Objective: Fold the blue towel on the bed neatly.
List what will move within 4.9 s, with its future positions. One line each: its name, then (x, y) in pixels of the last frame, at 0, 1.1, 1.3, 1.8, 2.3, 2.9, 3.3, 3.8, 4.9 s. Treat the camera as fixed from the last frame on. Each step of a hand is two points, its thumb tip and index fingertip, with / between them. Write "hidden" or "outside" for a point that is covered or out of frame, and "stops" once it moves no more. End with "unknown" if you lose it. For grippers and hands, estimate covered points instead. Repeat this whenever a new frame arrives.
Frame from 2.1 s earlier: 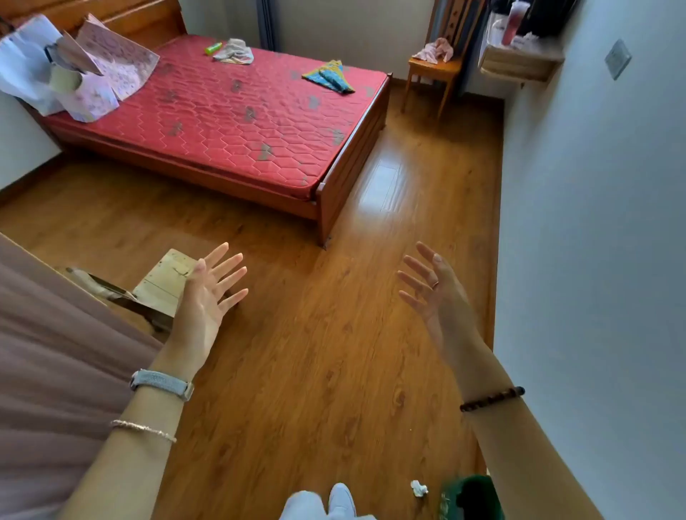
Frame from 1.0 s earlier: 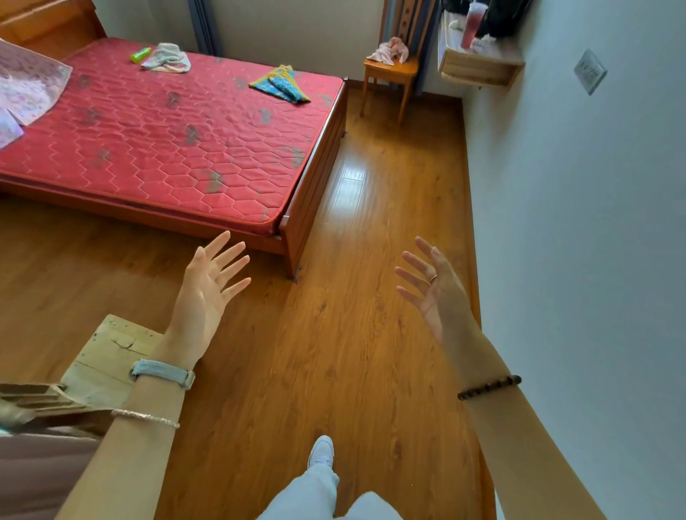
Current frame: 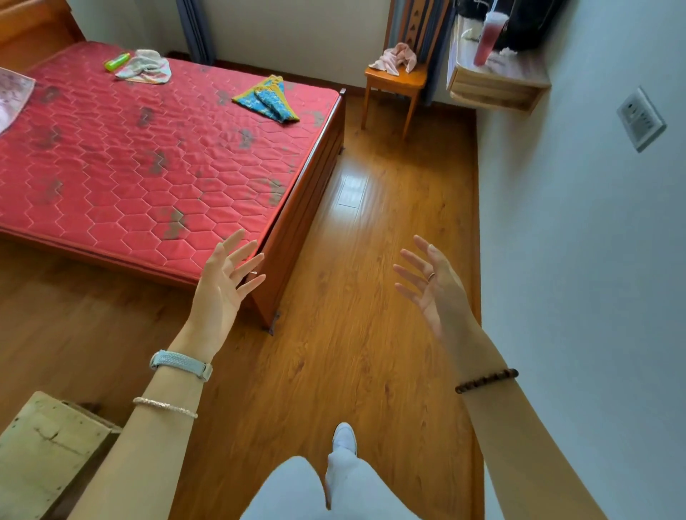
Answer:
left hand: (224, 244)/(244, 231) (305, 76)/(313, 79) (317, 70)/(323, 74) (356, 40)/(354, 46) (353, 24)/(353, 27) (325, 7)/(325, 12) (320, 2)/(323, 3) outside outside/(303, 1)
right hand: (429, 245)/(413, 236) (430, 88)/(421, 89) (434, 79)/(425, 80) (450, 40)/(441, 41) (440, 23)/(432, 24) outside outside outside outside

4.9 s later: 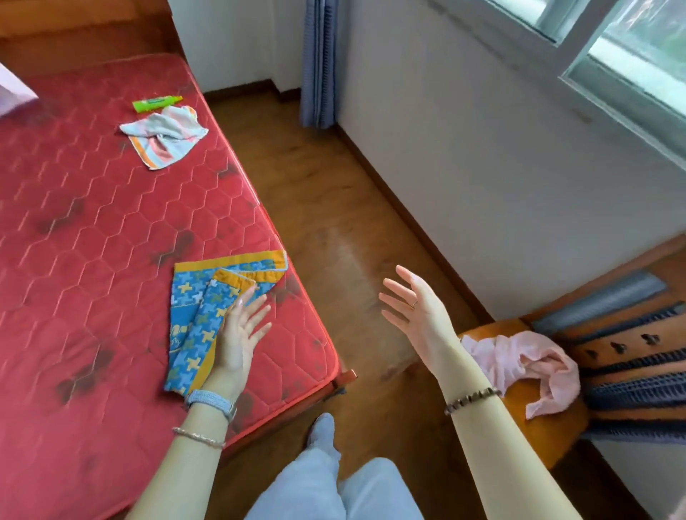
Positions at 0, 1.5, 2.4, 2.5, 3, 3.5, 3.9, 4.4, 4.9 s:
blue patterned towel with yellow border: (211, 308) (211, 308) (210, 305) (211, 306) (214, 305) (219, 312) (230, 318) (232, 324) (234, 327)
left hand: (242, 299)/(255, 287) (196, 383)/(190, 383) (193, 387)/(195, 391) (192, 389)/(197, 388) (182, 392)/(184, 391) (172, 391)/(168, 396) (176, 394)/(172, 398) (176, 399)/(165, 405) (174, 399)/(173, 391)
right hand: (407, 273)/(395, 267) (248, 260)/(248, 266) (239, 284)/(239, 284) (240, 284)/(241, 284) (254, 289)/(254, 287) (277, 323)/(277, 321) (289, 359)/(289, 358) (291, 362)/(292, 360) (293, 359)/(293, 352)

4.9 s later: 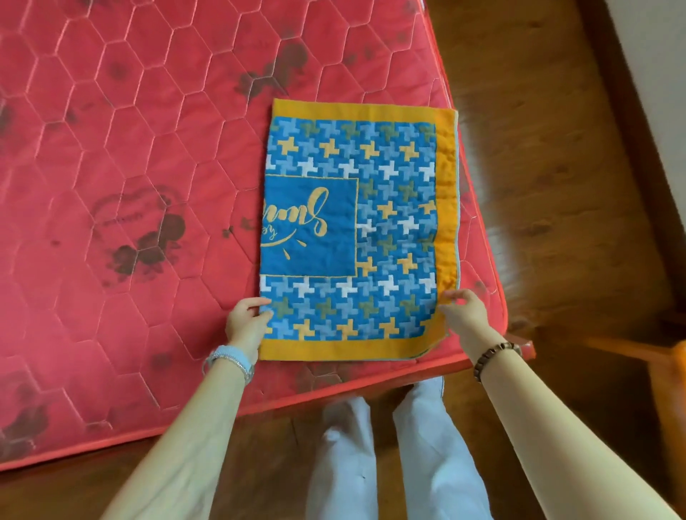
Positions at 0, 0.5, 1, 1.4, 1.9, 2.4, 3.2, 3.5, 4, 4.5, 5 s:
blue patterned towel with yellow border: (358, 229) (362, 238) (361, 229) (365, 192) (362, 195) (361, 193) (362, 196) (362, 198) (365, 197) (366, 198) (367, 235)
left hand: (269, 314)/(268, 302) (261, 327)/(275, 307) (261, 288)/(265, 275) (256, 212)/(255, 219) (273, 206)/(274, 223) (273, 193)/(271, 196) (367, 235)/(367, 206) (343, 241)/(332, 208) (336, 254)/(331, 219) (269, 274)/(280, 235) (262, 306)/(275, 295)
right hand: (445, 308)/(445, 296) (470, 323)/(448, 312) (449, 280)/(451, 277) (461, 224)/(469, 236) (455, 217)/(460, 231) (462, 214)/(460, 227) (381, 231)/(380, 206) (394, 237)/(409, 206) (386, 249)/(393, 218) (420, 283)/(421, 237) (442, 294)/(432, 278)

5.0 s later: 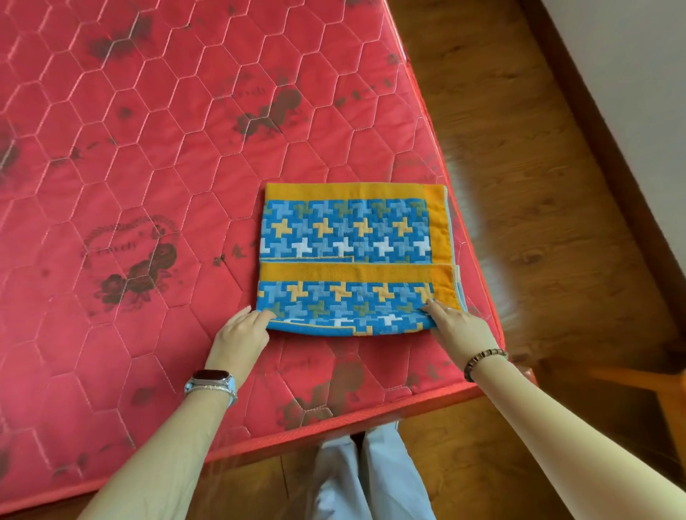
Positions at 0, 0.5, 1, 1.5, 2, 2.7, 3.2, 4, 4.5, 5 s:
blue patterned towel with yellow border: (357, 259) (360, 283) (360, 268) (361, 267) (357, 270) (358, 269) (359, 269) (355, 269) (330, 272) (352, 275)
left hand: (250, 334)/(264, 322) (255, 308)/(257, 303) (264, 239)/(259, 244) (287, 243)/(273, 220) (350, 266)/(339, 233) (348, 285)/(332, 250) (301, 280)/(276, 250) (277, 277)/(268, 268) (298, 269)/(288, 228) (367, 275)/(360, 248)
right hand: (435, 319)/(425, 303) (455, 299)/(467, 299) (439, 227)/(455, 241) (432, 236)/(432, 209) (385, 261)/(389, 229) (364, 279)/(371, 247) (399, 278)/(407, 247) (329, 274)/(343, 243) (303, 247)/(281, 263) (379, 250)/(382, 254)

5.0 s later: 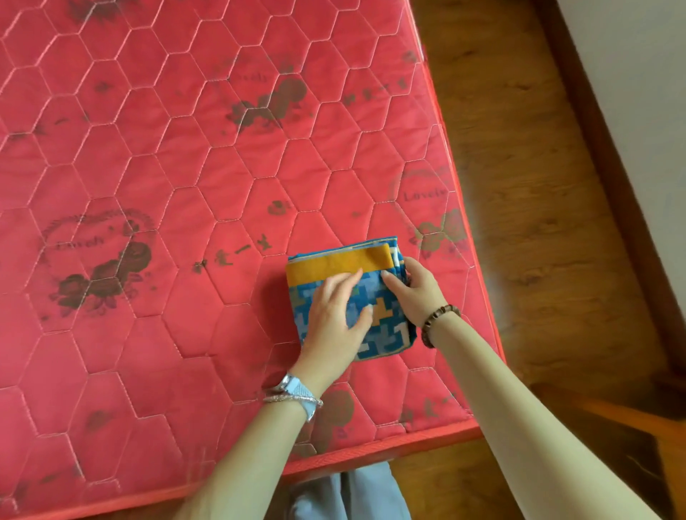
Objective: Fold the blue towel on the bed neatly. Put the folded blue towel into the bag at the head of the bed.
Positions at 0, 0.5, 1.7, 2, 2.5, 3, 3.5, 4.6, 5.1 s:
blue patterned towel with yellow border: (352, 299) (352, 299) (351, 299) (353, 301) (356, 302) (343, 285) (268, 237) hidden hidden
left hand: (369, 303)/(362, 270) (353, 322)/(330, 274) (348, 335)/(305, 281) (331, 319)/(293, 282) (325, 303)/(324, 303) (292, 279)/(292, 278) (44, 213)/(82, 213) unknown
right hand: (383, 272)/(386, 277) (393, 269)/(402, 260) (371, 305)/(397, 266) (392, 302)/(411, 259) (393, 286)/(396, 288) (394, 269)/(393, 270) (468, 215)/(419, 211) unknown

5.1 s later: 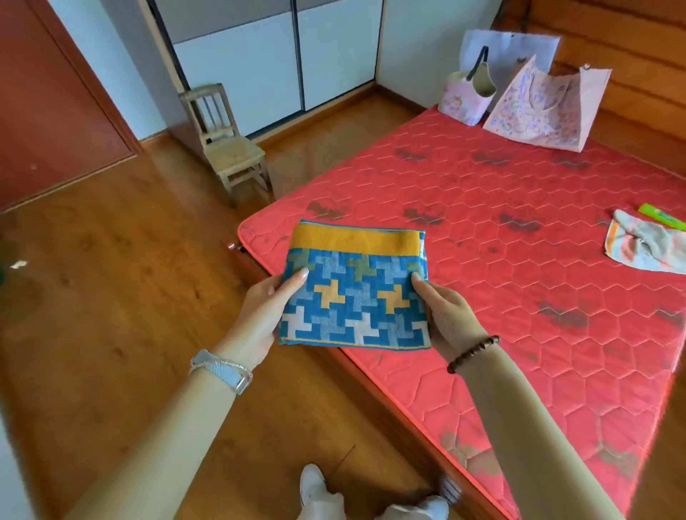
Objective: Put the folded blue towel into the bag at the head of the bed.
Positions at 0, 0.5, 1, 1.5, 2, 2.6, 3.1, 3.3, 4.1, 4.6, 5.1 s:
blue patterned towel with yellow border: (356, 286) (188, 285) (107, 238) (84, 185) (20, 145) (0, 104) (42, 57) (65, 45) (152, 13) (194, 12) (258, 14)
left hand: (307, 272)/(314, 271) (125, 286)/(142, 288) (42, 246)/(61, 249) (26, 192)/(43, 197) outside outside (1, 44)/(12, 52) (26, 30)/(35, 37) outside/(140, 4) outside/(185, 1) (251, 1)/(254, 7)
right hand: (411, 280)/(395, 288) (242, 263)/(232, 275) (153, 209)/(142, 219) (121, 158)/(117, 172) (57, 121)/(53, 132) (36, 86)/(33, 96) (77, 49)/(73, 58) (96, 39)/(97, 52) (174, 15)/(171, 24) (210, 16)/(210, 26) (268, 15)/(268, 22)

